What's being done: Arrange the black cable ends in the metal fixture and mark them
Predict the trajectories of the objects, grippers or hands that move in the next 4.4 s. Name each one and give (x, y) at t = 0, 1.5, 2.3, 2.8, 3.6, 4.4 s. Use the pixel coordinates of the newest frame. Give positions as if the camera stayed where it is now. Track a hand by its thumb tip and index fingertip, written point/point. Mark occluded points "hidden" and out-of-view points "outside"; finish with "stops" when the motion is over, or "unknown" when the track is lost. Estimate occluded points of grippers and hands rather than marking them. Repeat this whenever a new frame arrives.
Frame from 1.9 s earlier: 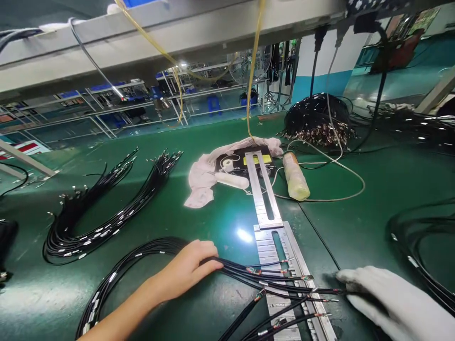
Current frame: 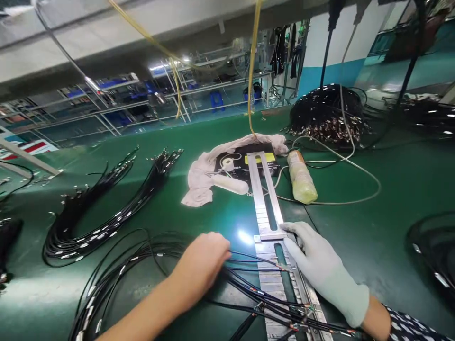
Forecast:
bundle of black cables with white labels: (135, 256) (158, 238) (170, 233) (149, 249) (164, 240) (138, 257)
left hand: (223, 248)/(222, 252) (252, 246)/(261, 247) (246, 247)/(261, 244) (242, 266)/(252, 254) (255, 251)/(264, 251) (231, 274)/(230, 281)
right hand: (291, 239)/(283, 232) (290, 236)/(286, 221) (291, 237)/(284, 224) (296, 244)/(289, 231) (294, 244)/(287, 232) (297, 251)/(290, 239)

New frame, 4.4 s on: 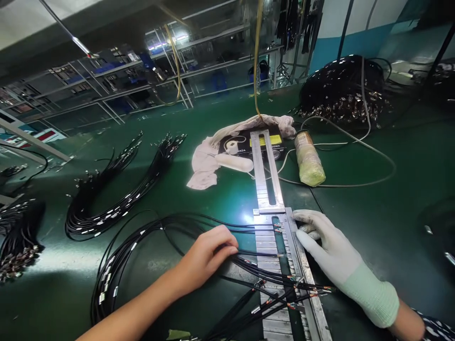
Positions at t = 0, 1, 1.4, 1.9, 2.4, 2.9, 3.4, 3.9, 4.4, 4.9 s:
bundle of black cables with white labels: (146, 231) (164, 220) (170, 217) (164, 223) (160, 226) (169, 217) (166, 220) (146, 235) (160, 226) (167, 221)
left hand: (235, 248)/(234, 255) (250, 239)/(264, 236) (244, 238)/(262, 233) (264, 236)/(276, 231) (252, 252)/(255, 256) (258, 237)/(268, 240) (247, 250)/(265, 242) (229, 272)/(227, 281) (250, 258)/(260, 256) (249, 251)/(268, 247)
right hand: (300, 229)/(293, 219) (300, 227)/(291, 218) (301, 227)/(292, 219) (300, 227)/(292, 219) (304, 236)/(297, 223) (303, 235)/(297, 222) (303, 234)/(296, 222) (305, 241)/(297, 230) stops

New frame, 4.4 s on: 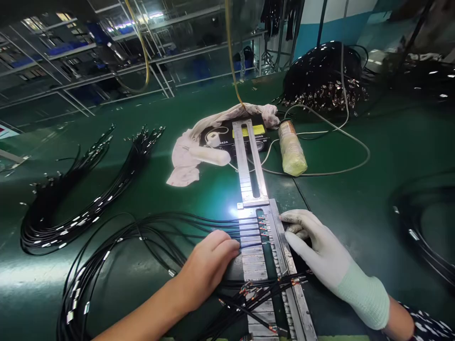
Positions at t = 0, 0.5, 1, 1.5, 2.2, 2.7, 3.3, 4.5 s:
bundle of black cables with white labels: (128, 233) (137, 226) (123, 236) (97, 255) (112, 239) (114, 237) (134, 221) (133, 223)
left hand: (234, 254)/(243, 252) (232, 248)/(251, 241) (230, 257)/(248, 244) (208, 274)/(208, 282) (177, 275)/(169, 287) (239, 274)/(239, 281) (228, 243)/(241, 233) (231, 252)/(248, 237)
right hand: (288, 232)/(281, 221) (288, 230)/(281, 220) (277, 231)/(274, 215) (281, 226)/(276, 213) (301, 275)/(290, 259) (286, 220)/(280, 217) stops

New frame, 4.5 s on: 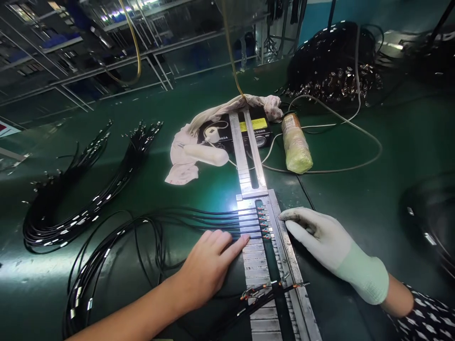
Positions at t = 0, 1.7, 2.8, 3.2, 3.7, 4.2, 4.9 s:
bundle of black cables with white labels: (127, 227) hidden (134, 227) (142, 224) (141, 222) (68, 276) (92, 255)
right hand: (289, 223)/(280, 220) (281, 247)/(273, 228) (286, 244)/(276, 237) (287, 244)/(275, 237) (287, 242)/(275, 236) (290, 253)/(281, 241) (287, 249)/(279, 241)

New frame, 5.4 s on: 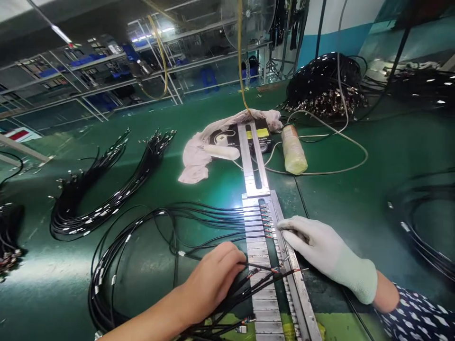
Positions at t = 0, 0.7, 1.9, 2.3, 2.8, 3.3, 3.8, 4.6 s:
bundle of black cables with white labels: (139, 224) (158, 208) (151, 216) (138, 223) (124, 232) (133, 229) (152, 213) (168, 205)
left hand: (240, 266)/(248, 266) (242, 245)/(254, 238) (256, 246)/(274, 244) (256, 252)/(265, 245) (156, 290)/(176, 291) (243, 263)/(252, 262) (241, 258)/(251, 255) (251, 258)/(262, 245)

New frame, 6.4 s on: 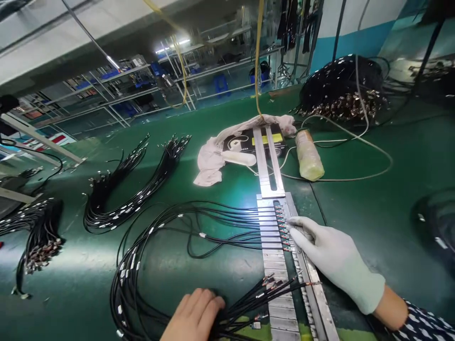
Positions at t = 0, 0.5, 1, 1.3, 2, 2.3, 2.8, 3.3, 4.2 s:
bundle of black cables with white labels: (153, 227) (157, 225) (164, 221) (173, 213) (193, 203) (194, 202) (192, 205) (176, 217) (158, 226)
left hand: (226, 337)/(224, 304) (231, 327)/(240, 314) (251, 277)/(257, 271) (250, 265)/(267, 260) (255, 257)/(269, 250) (253, 257)/(270, 249) (248, 262)/(268, 252) (255, 256)/(270, 250) (247, 273)/(251, 276)
right hand: (295, 231)/(290, 227) (299, 239)/(293, 231) (303, 241)/(295, 237) (304, 242)/(294, 237) (304, 239)/(294, 234) stops

